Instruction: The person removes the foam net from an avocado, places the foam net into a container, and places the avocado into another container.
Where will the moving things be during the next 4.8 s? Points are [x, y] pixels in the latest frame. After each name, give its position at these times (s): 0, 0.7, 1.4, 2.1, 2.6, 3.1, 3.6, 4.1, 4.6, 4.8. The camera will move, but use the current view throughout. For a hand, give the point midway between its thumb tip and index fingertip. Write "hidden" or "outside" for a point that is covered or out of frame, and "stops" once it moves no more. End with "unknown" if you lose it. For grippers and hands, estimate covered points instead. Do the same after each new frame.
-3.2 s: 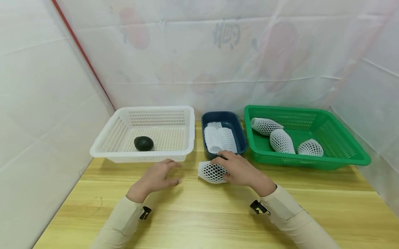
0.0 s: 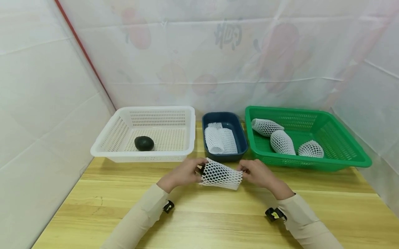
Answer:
dark green avocado: [214, 172] [210, 173] [209, 173] [212, 173] [206, 172] [202, 171] [200, 172] [195, 172] [186, 171] [183, 170]
white foam net: [221, 174] [224, 176] [223, 177] [221, 177] [222, 175] [233, 174] [237, 164] [244, 145] [241, 131] [240, 134]
left hand: [208, 173] [207, 176] [208, 173] [214, 175] [209, 176] [204, 175] [202, 176] [196, 177] [187, 175] [184, 174]
right hand: [244, 174] [247, 174] [242, 177] [227, 176] [231, 174] [243, 172] [249, 162] [251, 141] [251, 126] [249, 125]

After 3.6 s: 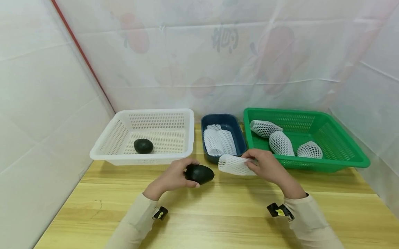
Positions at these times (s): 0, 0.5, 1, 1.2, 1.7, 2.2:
dark green avocado: [199, 174] [194, 174] [185, 173] [182, 172] [182, 171] hidden
white foam net: [236, 165] [243, 147] [240, 132] [239, 136] [236, 138] hidden
left hand: [201, 178] [195, 178] [186, 176] [183, 176] [183, 174] unknown
right hand: [248, 164] [250, 143] [250, 128] [247, 127] [244, 131] unknown

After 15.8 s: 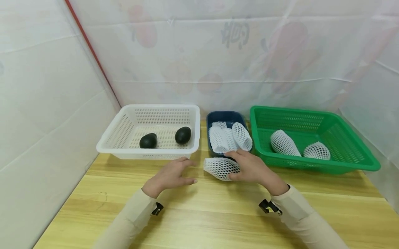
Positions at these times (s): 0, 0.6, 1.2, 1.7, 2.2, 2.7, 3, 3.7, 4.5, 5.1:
dark green avocado: [224, 169] [225, 169] [226, 168] [225, 169] [225, 170] [222, 169] [219, 167] [218, 171] stops
white foam net: [222, 169] [224, 169] [225, 168] [225, 168] [225, 169] [226, 169] [229, 169] [231, 172] [226, 173] [229, 173]
left hand: [199, 175] [204, 167] [210, 166] [212, 172] [216, 173] stops
right hand: [230, 168] [239, 172] [238, 170] [237, 171] [238, 172] [242, 172] [247, 172] [248, 172] [230, 174] [236, 172]

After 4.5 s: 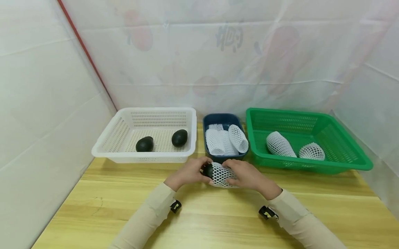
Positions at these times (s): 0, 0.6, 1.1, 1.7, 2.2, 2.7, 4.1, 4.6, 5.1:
dark green avocado: [214, 172] [212, 173] [211, 173] [213, 172] [208, 172] [207, 173] [181, 173] [173, 172] [166, 172]
white foam net: [223, 175] [226, 175] [226, 175] [222, 176] [230, 175] [234, 176] [242, 142] [234, 130] [228, 128]
left hand: [216, 175] [213, 175] [213, 174] [216, 174] [212, 175] [210, 175] [183, 176] [176, 175] [170, 175]
right hand: [227, 176] [233, 174] [233, 176] [225, 175] [233, 172] [235, 171] [243, 129] [239, 116] [232, 115]

